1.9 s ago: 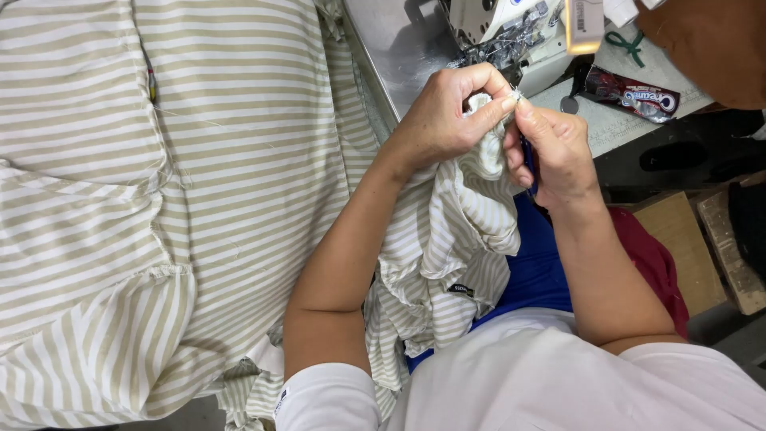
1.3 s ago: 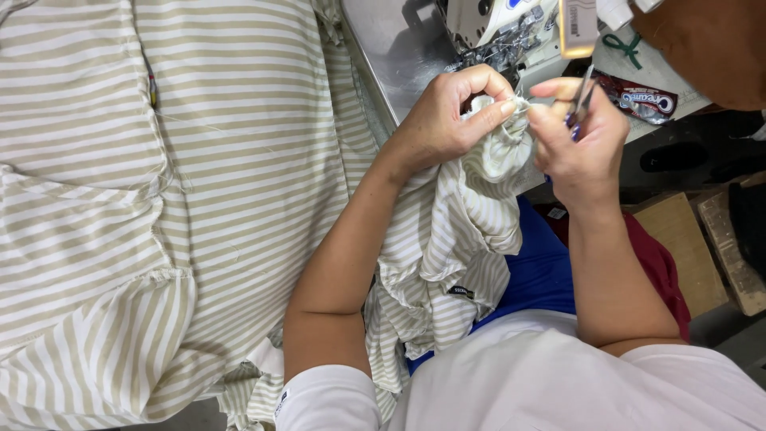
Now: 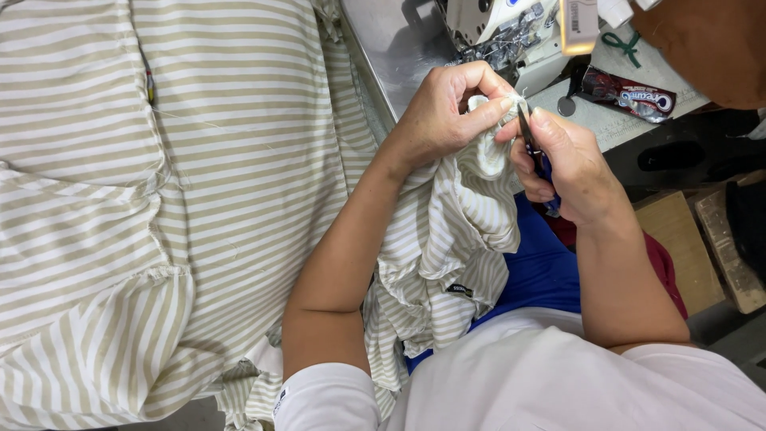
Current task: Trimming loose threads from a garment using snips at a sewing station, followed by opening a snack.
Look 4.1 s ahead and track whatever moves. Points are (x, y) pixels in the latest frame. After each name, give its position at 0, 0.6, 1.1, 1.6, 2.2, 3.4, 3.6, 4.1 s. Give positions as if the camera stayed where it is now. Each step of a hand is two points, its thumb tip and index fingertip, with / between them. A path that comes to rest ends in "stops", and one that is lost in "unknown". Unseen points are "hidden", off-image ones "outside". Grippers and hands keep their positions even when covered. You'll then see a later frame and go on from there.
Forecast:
blue-handled thread snips: (540, 159) (553, 146) (574, 117) (543, 160) (538, 152) (567, 154) (545, 159) (542, 147)
right hand: (531, 116)/(500, 141) (561, 92)/(536, 141) (534, 101)/(533, 112) (541, 115)/(498, 144) (540, 106)/(499, 140) (585, 99)/(527, 132) (543, 113)/(502, 141) (554, 100)/(503, 138)

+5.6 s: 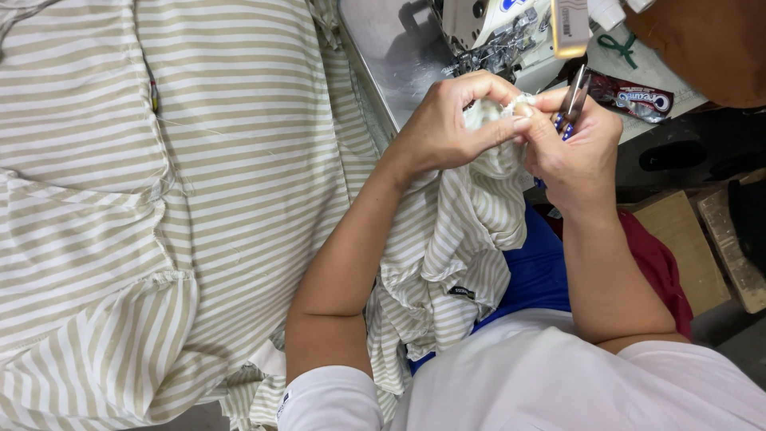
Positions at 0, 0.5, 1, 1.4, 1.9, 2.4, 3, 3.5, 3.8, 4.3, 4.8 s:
blue-handled thread snips: (565, 122) (565, 138) (534, 153) (533, 151) (532, 149) (562, 116) (602, 114) (544, 123) stops
left hand: (529, 122)/(522, 114) (509, 102)/(499, 115) (508, 102)/(505, 112) (508, 101)/(508, 112) (507, 102)/(507, 115) (496, 106)/(508, 90) (486, 92)/(502, 76) (481, 97)/(501, 71) (480, 97)/(501, 75) (490, 120)/(504, 76) (496, 103)/(498, 65)
right hand: (521, 107)/(526, 111) (603, 94)/(523, 117) (530, 106)/(494, 145) (527, 105)/(492, 144) (529, 105)/(492, 144) (501, 115)/(544, 63) (651, 81)/(579, 67) (519, 118)/(522, 96) (519, 119)/(520, 97) (521, 109)/(522, 90) (514, 110)/(515, 94)

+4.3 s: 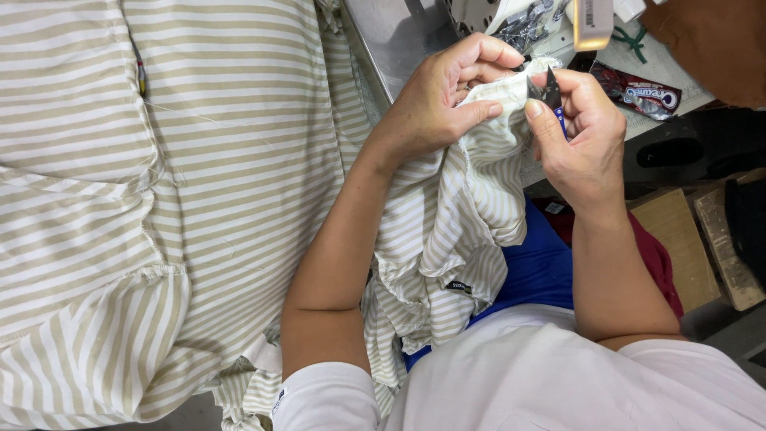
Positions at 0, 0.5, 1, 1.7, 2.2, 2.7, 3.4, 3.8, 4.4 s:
blue-handled thread snips: (557, 115) (550, 116) (546, 117) (529, 137) (522, 133) (522, 133) (555, 125) (552, 121) (567, 116)
left hand: (500, 113)/(518, 67) (508, 96)/(512, 55) (503, 90)/(515, 69) (511, 89)/(514, 77) (504, 84)/(497, 98) (504, 87)/(498, 100) (501, 88)/(500, 93) (511, 80)/(517, 69) (519, 86)/(512, 92)
right hand: (532, 102)/(534, 83) (525, 104)/(527, 86) (520, 109)/(523, 90) (529, 104)/(508, 99) (523, 96)/(507, 92) (523, 92)/(505, 93) (570, 85)/(542, 94) (530, 105)/(534, 93) (520, 95)/(531, 72)

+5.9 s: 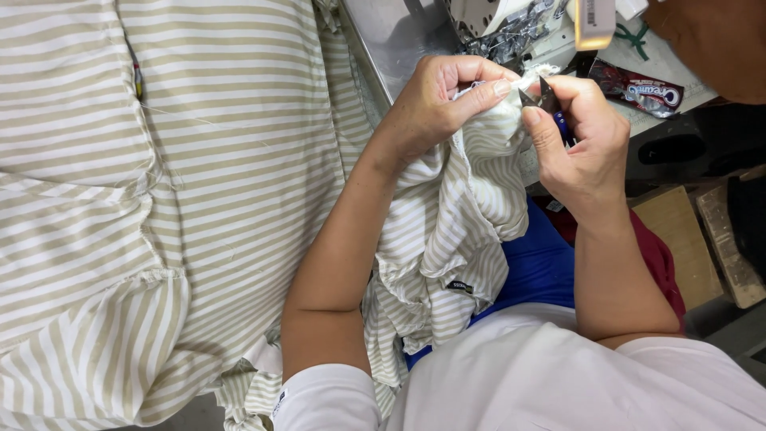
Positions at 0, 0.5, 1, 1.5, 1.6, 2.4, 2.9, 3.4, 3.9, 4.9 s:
blue-handled thread snips: (557, 120) (553, 118) (553, 117) (553, 116) (551, 116) (551, 118) (545, 116) (536, 132) (578, 113) (585, 117)
left hand: (510, 88)/(526, 88) (509, 87)/(522, 91) (507, 86)/(522, 90) (508, 86)/(523, 90) (509, 85)/(522, 91) (507, 84)/(519, 93) (509, 84)/(515, 98) (506, 82)/(515, 91) (516, 86)/(516, 93) (524, 96)/(524, 101)
right hand: (531, 110)/(537, 92) (527, 107)/(534, 89) (527, 106)/(534, 90) (527, 104)/(534, 88) (525, 105)/(534, 90) (525, 106)/(534, 90) (521, 104)/(528, 96) (536, 93)/(524, 90) (541, 82)/(544, 74) (528, 97)/(548, 62)

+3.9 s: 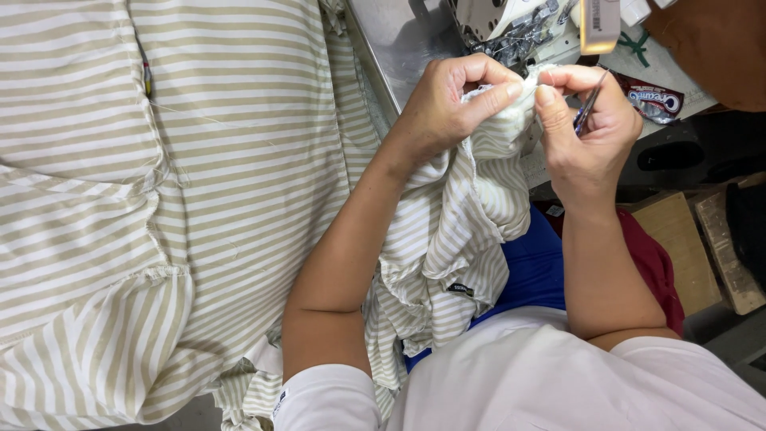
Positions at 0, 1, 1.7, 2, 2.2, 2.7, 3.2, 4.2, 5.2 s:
blue-handled thread snips: (582, 117) (588, 121) (623, 119) (676, 143) (711, 255) (609, 127) (610, 119) (642, 200) (619, 261)
beige striped garment with black label: (457, 226) (459, 228) (456, 232) (454, 231) (453, 229) (455, 231) (455, 223) (508, 306) (533, 331)
left hand: (521, 89)/(521, 96) (528, 99)/(528, 104) (528, 118)/(520, 125) (521, 113)/(518, 121) (519, 110)/(515, 113) (525, 132)/(523, 108) (488, 107)/(503, 97) (518, 233)/(527, 225) (516, 290)/(522, 276)
right hand: (545, 86)/(548, 78) (532, 101)/(552, 67) (604, 67)/(601, 78) (667, 94)/(664, 111) outside (552, 112)/(564, 74) (572, 90)/(576, 102) (594, 214)/(607, 198) (575, 273)/(594, 260)

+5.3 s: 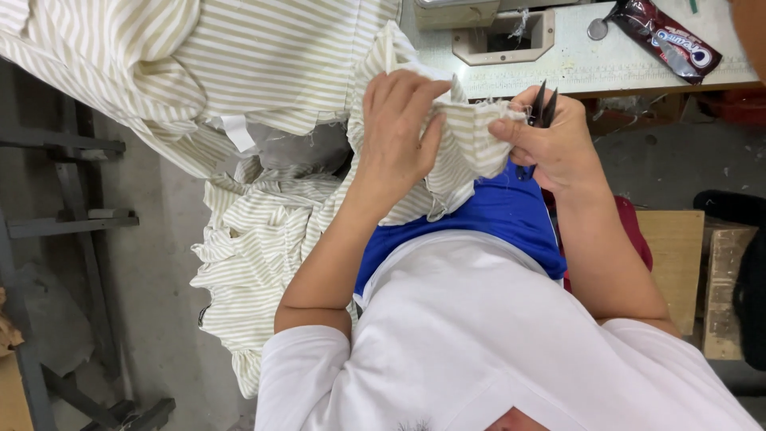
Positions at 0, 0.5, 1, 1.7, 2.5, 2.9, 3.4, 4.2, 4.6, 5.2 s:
blue-handled thread snips: (535, 129) (535, 124) (530, 116) (538, 110) (544, 100) (529, 96) (685, 113) (520, 44) (485, 83) (515, 100)
beige striped garment with black label: (437, 165) (430, 168) (431, 168) (432, 170) (430, 168) (425, 171) (422, 163) (401, 148) (408, 149) (414, 148)
left hand: (440, 113)/(448, 88) (452, 112)/(454, 112) (445, 107)/(452, 102) (466, 113)/(466, 94) (491, 108)/(489, 98) (490, 115)/(488, 109) (456, 99)/(454, 90) (405, 68)/(403, 49) (431, 71)/(430, 56) (401, 55)/(401, 63)
right hand: (492, 125)/(517, 120) (501, 108)/(510, 111) (491, 101)/(490, 100) (492, 109)/(504, 106) (492, 100)/(508, 98) (480, 96)/(487, 94) (747, 35)/(745, 38) (488, 36)/(482, 37) (447, 79)/(449, 81) (466, 101)/(479, 87)

